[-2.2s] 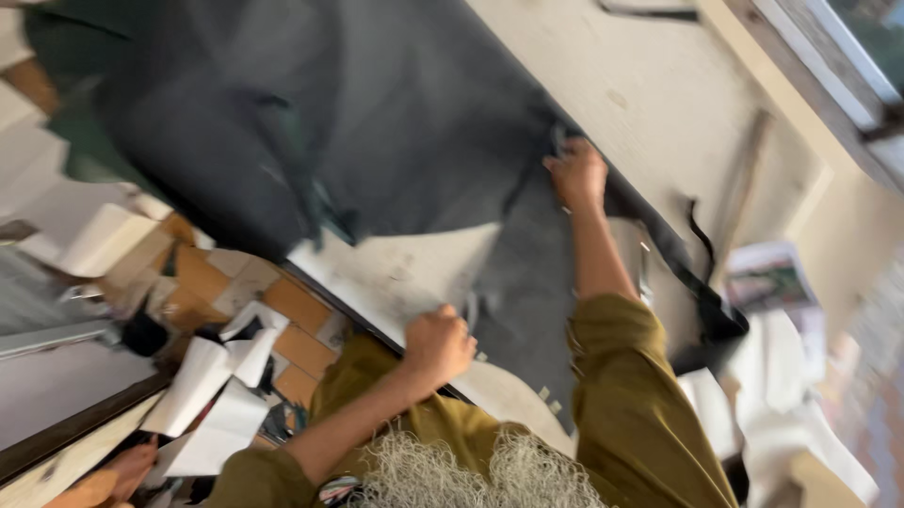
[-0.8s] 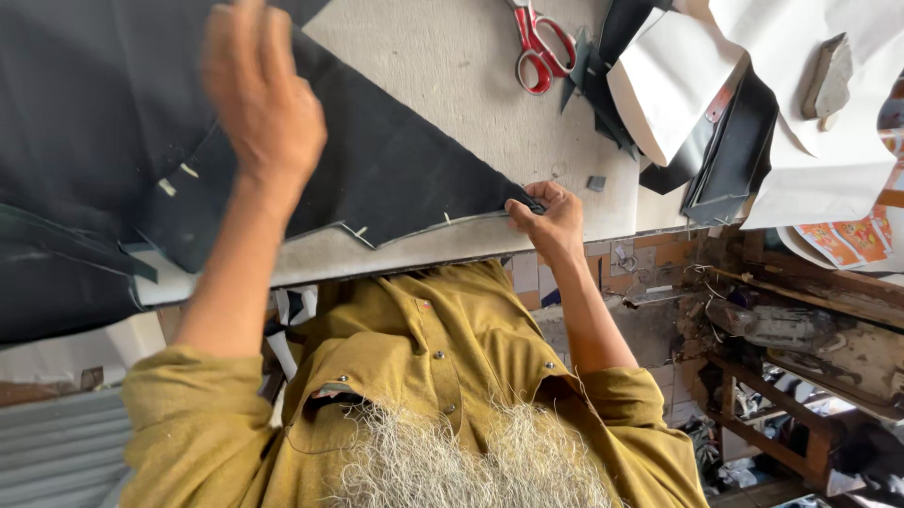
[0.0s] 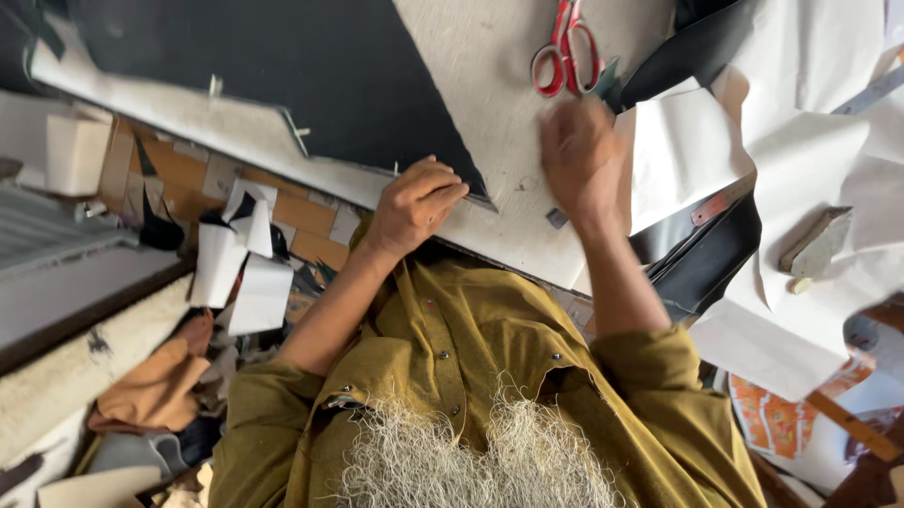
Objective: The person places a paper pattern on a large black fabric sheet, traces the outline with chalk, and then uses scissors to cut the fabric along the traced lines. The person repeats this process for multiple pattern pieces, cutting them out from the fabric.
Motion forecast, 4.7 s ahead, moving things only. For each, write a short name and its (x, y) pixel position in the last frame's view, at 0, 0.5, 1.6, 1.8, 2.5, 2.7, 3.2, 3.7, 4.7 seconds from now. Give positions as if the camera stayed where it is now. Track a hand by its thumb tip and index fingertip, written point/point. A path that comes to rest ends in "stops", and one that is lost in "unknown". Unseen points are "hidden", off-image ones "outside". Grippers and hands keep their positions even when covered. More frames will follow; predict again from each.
cut black fabric piece with chalk marks: (304, 71) (303, 87) (347, 115) (349, 115) (358, 110) (359, 109) (364, 107) (341, 56) (365, 80)
red-handled scissors: (566, 40) (569, 87) (508, 262) (508, 257) (491, 224) (493, 225) (486, 206) (540, 155) (548, 157)
left hand: (459, 193)/(465, 187) (459, 196)/(464, 191) (459, 206)/(469, 199) (458, 206)/(467, 200) (458, 212)/(467, 205) (459, 215)/(468, 206) (459, 223)/(465, 212) (458, 201)/(459, 192) (243, 32)/outside
right hand: (541, 124)/(554, 118) (563, 120)/(576, 133) (512, 304)/(539, 325) (510, 291)/(535, 308) (488, 250)/(517, 277) (485, 246)/(517, 278) (480, 231)/(514, 255) (544, 202)/(556, 189) (432, 173)/(449, 163)

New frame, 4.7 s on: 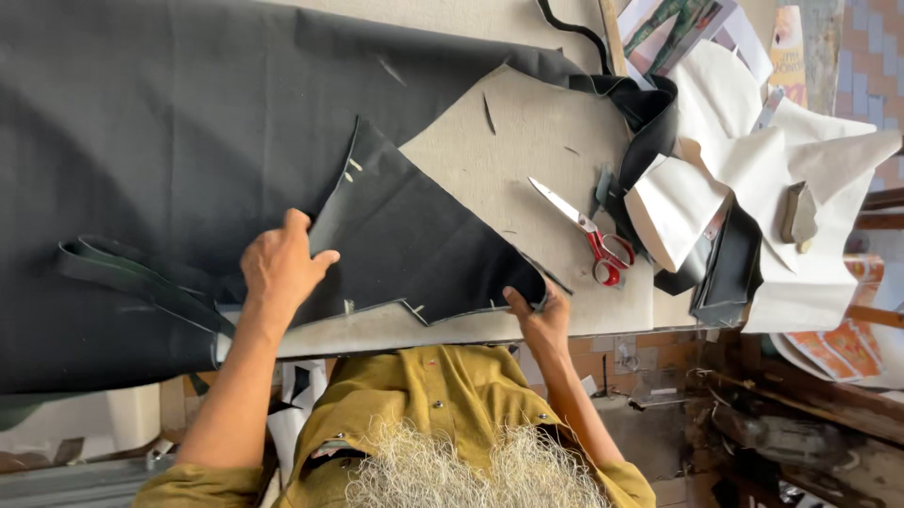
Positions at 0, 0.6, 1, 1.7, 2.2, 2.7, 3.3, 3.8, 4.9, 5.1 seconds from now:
cut black fabric piece with chalk marks: (403, 240) (535, 48) (500, 10) outside stops
barrel-shaped white paper pattern: (675, 209) (675, 209) (675, 209) (675, 209) (665, 263) (705, 284) (736, 196) (745, 196) (552, 239) (538, 233)
flat grey stone weight: (799, 213) (799, 213) (799, 213) (799, 213) (799, 213) (799, 213) (788, 221) (839, 244) stops
right hand: (508, 290)/(513, 276) outside (582, 143)/(593, 123) (635, 297)/(690, 276) (712, 286)/(693, 283) (710, 293)/(691, 309) (744, 242)/(794, 218) (807, 255)/(819, 244) (821, 258)/(831, 242) (814, 264)/(825, 247)

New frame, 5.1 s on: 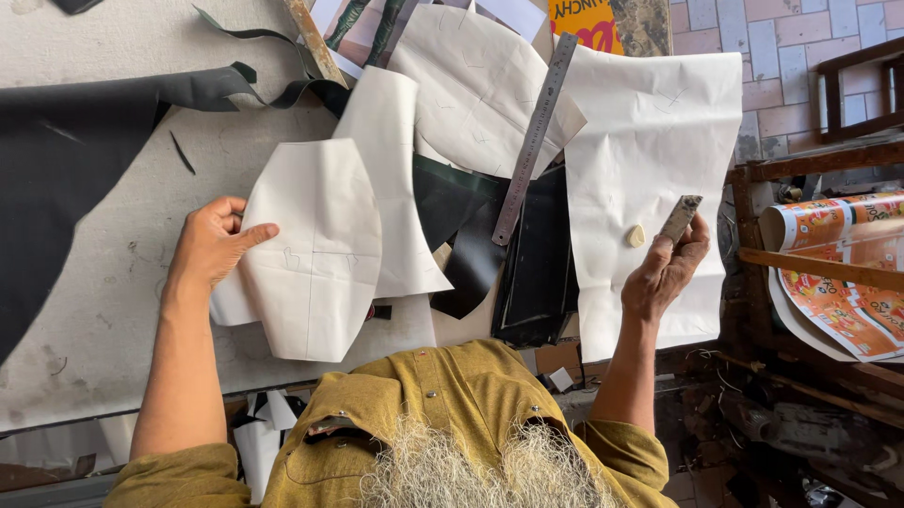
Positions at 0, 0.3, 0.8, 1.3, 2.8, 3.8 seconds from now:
barrel-shaped white paper pattern: (314, 250) (312, 257) (309, 263) (311, 261) (280, 225) (258, 254)
flat grey stone weight: (677, 224) (666, 227) (675, 236) (670, 246) (473, 284) outside
left hand: (278, 231)/(257, 212) (276, 242)/(258, 242) (277, 244)/(264, 229) (276, 244)/(261, 230) (238, 232)/(216, 220) (223, 247)/(215, 233)
right hand: (666, 240)/(688, 214) (656, 243)/(679, 218) (666, 251)/(691, 230) (662, 263)/(686, 239) (465, 287)/(493, 264) outside

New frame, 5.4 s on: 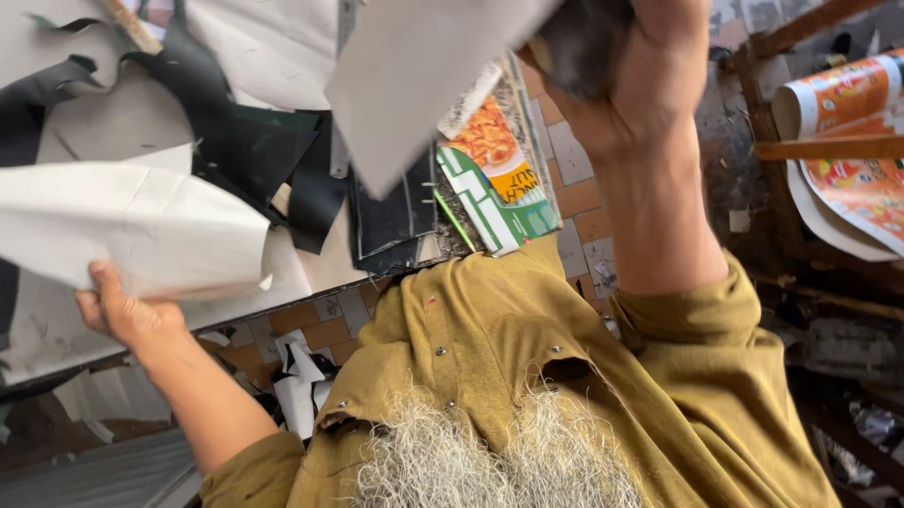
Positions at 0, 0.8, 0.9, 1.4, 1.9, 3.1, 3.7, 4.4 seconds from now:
barrel-shaped white paper pattern: (134, 226) (260, 85) (394, 133) (450, 131) (450, 118) (451, 104) stops
flat grey stone weight: hidden (579, 225) (580, 226) (653, 191) (464, 175) (499, 168) (500, 167) (461, 161)
large rectangular white paper pattern: hidden (480, 88) (496, 78) outside stops
left hand: (102, 264)/(87, 257) (264, 95)/(258, 84) (348, 108)/(338, 102) (419, 145)/(382, 122) (418, 147)/(397, 138) (263, 32)/(258, 7) (298, 95)/(253, 72) (124, 136)/(139, 117)

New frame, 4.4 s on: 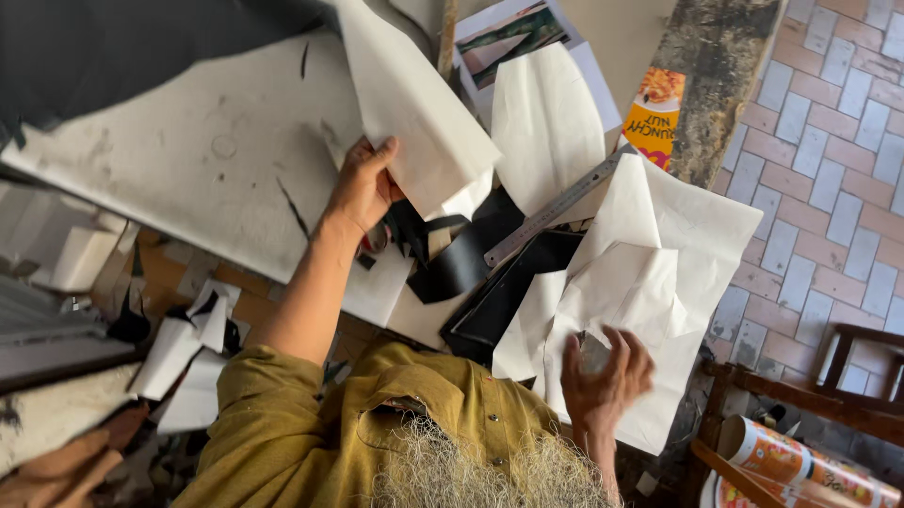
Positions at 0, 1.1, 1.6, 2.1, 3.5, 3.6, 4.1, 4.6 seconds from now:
large black fabric sheet: (113, 49) (113, 49) (113, 49) (113, 49) (113, 49) (113, 49) outside outside
angular pointed white paper pattern: (417, 113) (429, 261) (372, 200) (189, 85) (182, 58) (183, 57) (171, 56) (174, 64)
left hand: (393, 139)/(405, 130) (362, 262)/(365, 229) (292, 243)/(288, 208) (91, 109)/(91, 69) (162, 132)/(159, 82) (171, 137)/(170, 88) (162, 146)/(162, 83) (152, 147)/(163, 98)
right hand: (566, 339)/(596, 327) (484, 289)/(493, 288) (421, 227)/(427, 226) (286, 123)/(299, 120) (250, 101)/(280, 110) (257, 96)/(295, 105) (415, 34)/(414, 48) (399, 28)/(405, 40)

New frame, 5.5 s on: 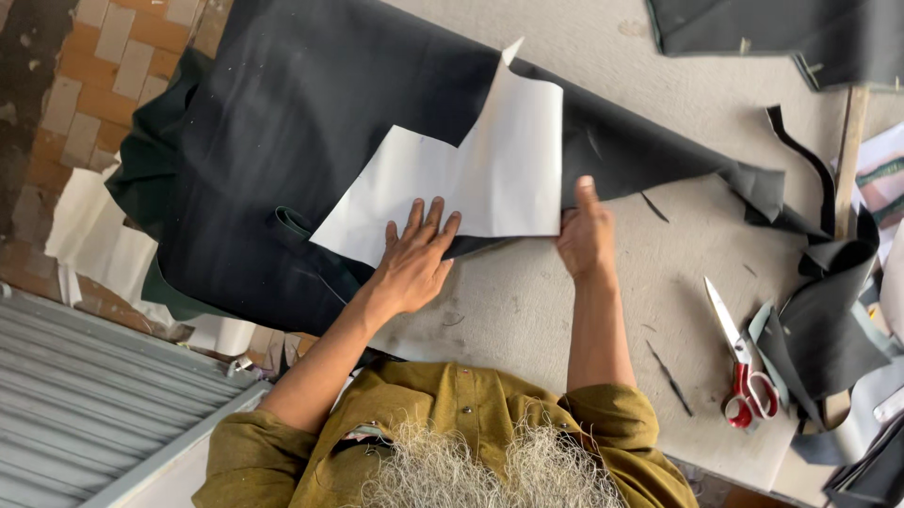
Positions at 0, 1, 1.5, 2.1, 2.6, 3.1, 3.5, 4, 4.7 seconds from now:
large black fabric sheet: (325, 141) (340, 166) (347, 151) (347, 151) (354, 200) (355, 218) (333, 225) (324, 229) (326, 230)
angular pointed white paper pattern: (459, 176) (550, 185) (516, 204) (518, 202) (533, 193) (531, 194) (525, 203) (525, 203) (535, 198)
left hand: (449, 262)/(454, 215) (527, 288)/(529, 232) (523, 301)/(518, 245) (396, 278)/(347, 236) (288, 344)/(262, 337) (224, 321)/(192, 325) (196, 326)/(190, 325) (202, 339)/(209, 313) (248, 294)/(198, 271)
right hand: (589, 172)/(561, 186) (840, 90)/(859, 118) (691, 189)/(692, 182) (520, 212)/(540, 164) (531, 206)/(552, 158) stops

